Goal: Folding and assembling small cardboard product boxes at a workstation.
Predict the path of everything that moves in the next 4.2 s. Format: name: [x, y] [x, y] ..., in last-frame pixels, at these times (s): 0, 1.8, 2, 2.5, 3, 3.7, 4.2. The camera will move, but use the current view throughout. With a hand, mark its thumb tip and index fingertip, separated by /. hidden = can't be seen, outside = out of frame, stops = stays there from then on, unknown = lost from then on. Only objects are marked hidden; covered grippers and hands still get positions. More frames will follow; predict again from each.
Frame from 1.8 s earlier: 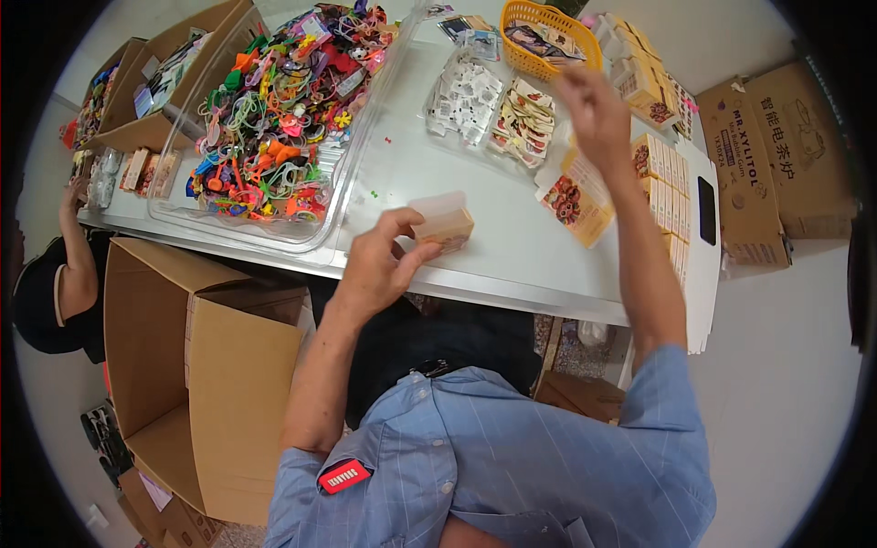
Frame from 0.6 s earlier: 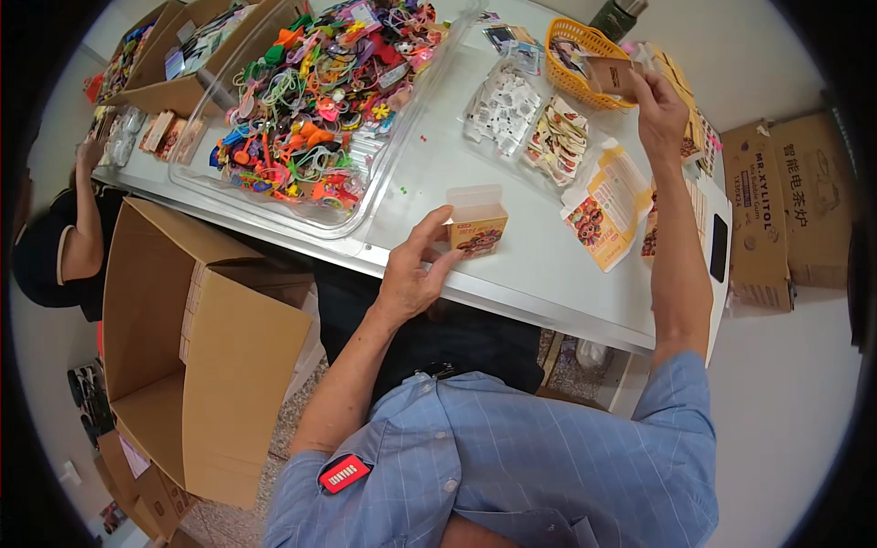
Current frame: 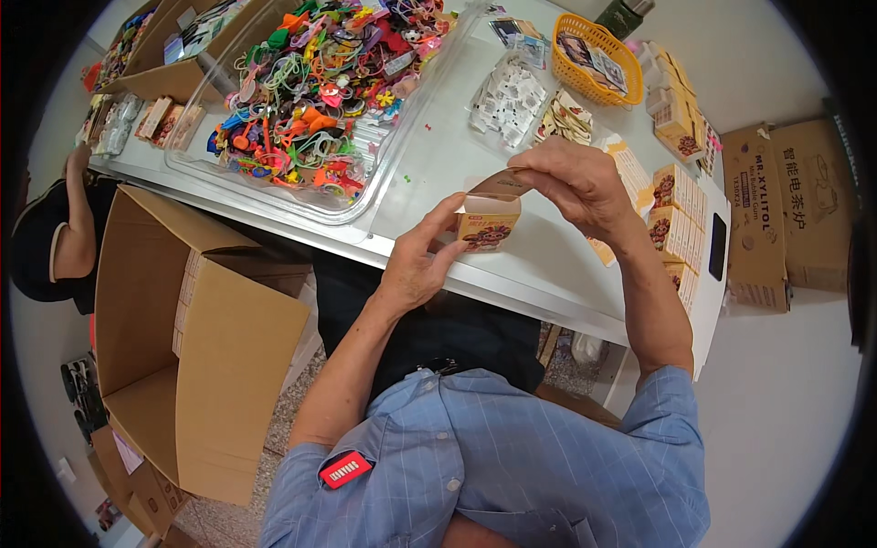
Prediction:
small yellow-green packet: hidden [566, 116] [566, 116] [503, 194] hidden hidden hidden
right hand: [524, 177]/[515, 162] [570, 119]/[574, 120] [574, 120]/[577, 118] [522, 194]/[520, 193] [539, 112]/[539, 102] [530, 99]/[537, 94] [534, 128]/[530, 131]

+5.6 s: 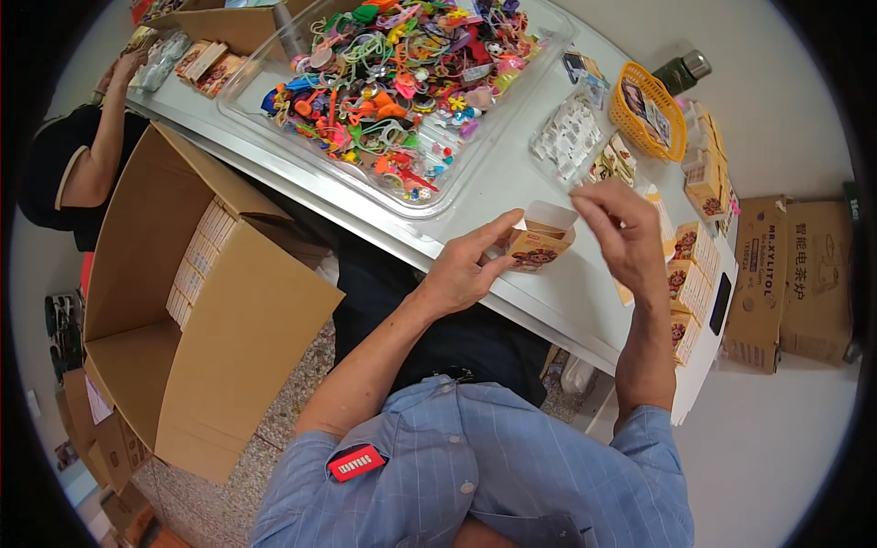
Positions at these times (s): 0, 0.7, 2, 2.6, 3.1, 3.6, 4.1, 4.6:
pale green looped cord toy: hidden [386, 125] [535, 190] [535, 190] [534, 197] [582, 219] [536, 232] [536, 240]
right hand: [577, 206]/[573, 197] [408, 124]/[406, 113] [586, 212]/[583, 198] [559, 198]/[557, 179] [543, 208]/[545, 195] [575, 225]/[575, 215] [544, 268]/[546, 235] [537, 285]/[537, 238]

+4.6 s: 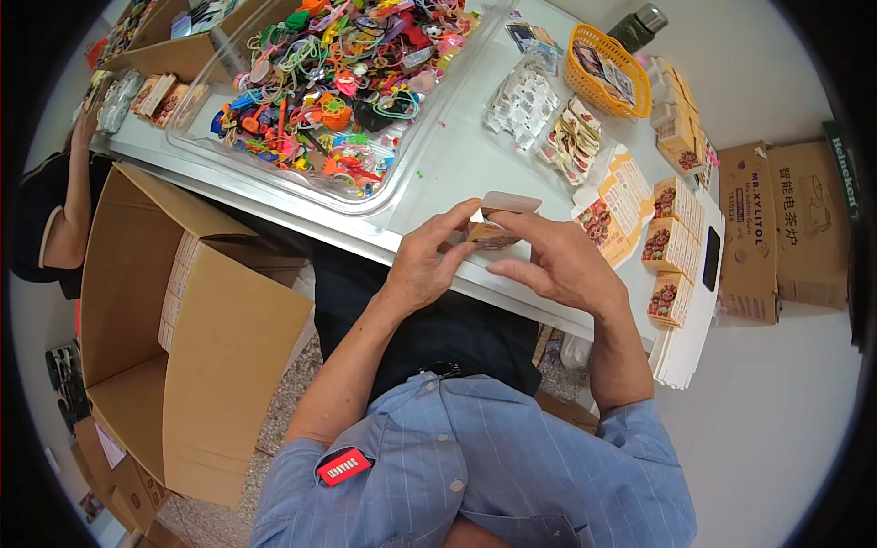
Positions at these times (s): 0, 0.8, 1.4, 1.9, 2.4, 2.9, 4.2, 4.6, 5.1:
yellow printed product box: [493, 229] [495, 232] [499, 231] [493, 228] [490, 235] [488, 250] [488, 252] [500, 249] [648, 292]
left hand: [470, 249]/[474, 199] [465, 224]/[472, 196] [483, 224]/[490, 205] [476, 221]/[485, 206] [479, 223]/[486, 207] [492, 220]/[492, 216] [483, 228]/[491, 219] [483, 230]/[492, 219] [476, 238]/[479, 208]
right hand: [507, 264]/[501, 216] [518, 218]/[505, 214] [526, 227]/[514, 211] [512, 232]/[506, 211] [509, 235]/[503, 216] [516, 231]/[507, 221] [517, 242]/[510, 227] [506, 255]/[517, 219] [644, 295]/[667, 266]

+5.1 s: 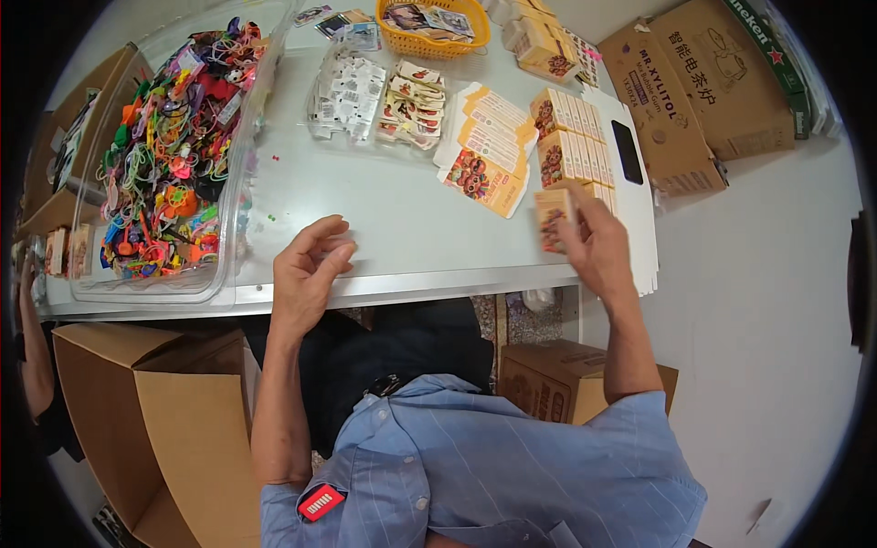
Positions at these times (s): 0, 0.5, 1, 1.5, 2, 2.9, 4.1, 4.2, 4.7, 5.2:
yellow printed product box: [555, 219] [580, 213] [573, 212] stops
yellow printed product box: [482, 179] [482, 179] [479, 176] [475, 197] [353, 259] [360, 261] [356, 268] stops
left hand: [347, 251]/[341, 219] [353, 253]/[348, 225] [355, 253]/[350, 225] [365, 262]/[346, 217] [378, 284]/[370, 206] [345, 266]/[340, 243] [342, 241]/[351, 230] [341, 242]/[351, 233] [343, 245]/[352, 230] [345, 256]/[353, 237]
right hand: [556, 223]/[569, 182] [571, 232]/[574, 208] [484, 195]/[506, 153] [489, 202]/[495, 177] [378, 273]/[363, 244] [380, 255]/[371, 232] [378, 242]/[368, 233] [378, 242]/[369, 234] [379, 242]/[369, 233] [377, 265]/[368, 243]

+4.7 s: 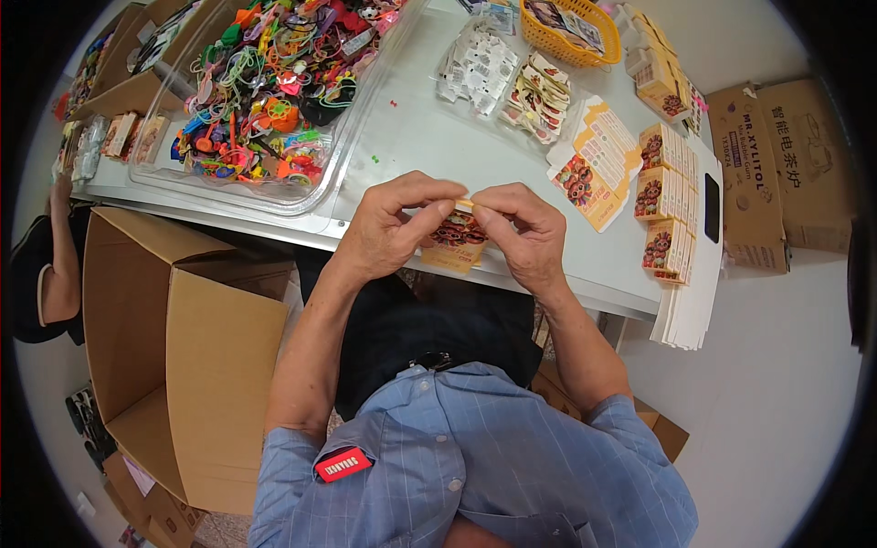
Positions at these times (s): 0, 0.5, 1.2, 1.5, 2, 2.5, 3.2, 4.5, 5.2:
yellow printed product box: [456, 236] [454, 237] [442, 212] [464, 211] [455, 209] [463, 207] stops
blue picture card: hidden hidden hidden hidden [578, 30] [610, 20] [472, 169] [469, 177] [472, 178]
left hand: [447, 207]/[459, 195] [444, 218]/[458, 202] [440, 212]/[418, 175] [453, 238]/[431, 190] [448, 234]/[421, 179] [452, 230]/[428, 177] stops
right hand: [481, 216]/[475, 204] [471, 237]/[471, 213] [480, 255]/[473, 245] [597, 33]/[597, 9] [599, 39]/[596, 32] [637, 33]/[634, 28] [513, 156]/[502, 141] [512, 69]/[516, 62] [513, 148]/[501, 134]

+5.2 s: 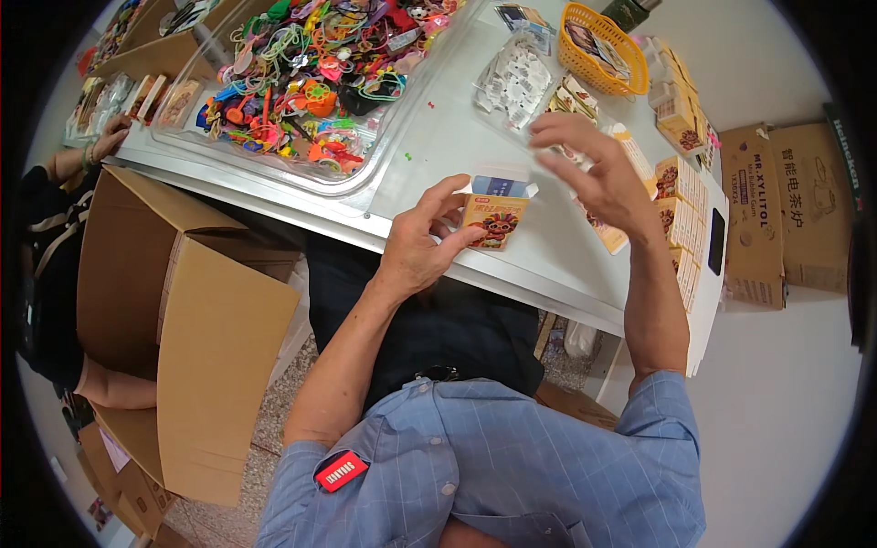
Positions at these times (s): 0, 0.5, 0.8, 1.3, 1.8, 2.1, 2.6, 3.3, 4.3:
yellow printed product box: [493, 218] [492, 216] [492, 215] [492, 217] [494, 217] [490, 218] [491, 221] [488, 219] [484, 235]
blue picture card: [500, 188] [499, 185] [498, 183] [497, 184] [499, 185] [494, 186] [488, 191] [482, 190] hidden
small yellow-green packet: hidden hidden [582, 122] [545, 147] hidden hidden hidden hidden hidden
right hand: [545, 162]/[534, 147] [592, 119]/[595, 106] [592, 118]/[595, 122] [575, 149]/[571, 152] [557, 140]/[548, 125] [535, 170]/[528, 145] [509, 186]/[511, 187] [509, 196]/[509, 186] [512, 243]/[511, 232]

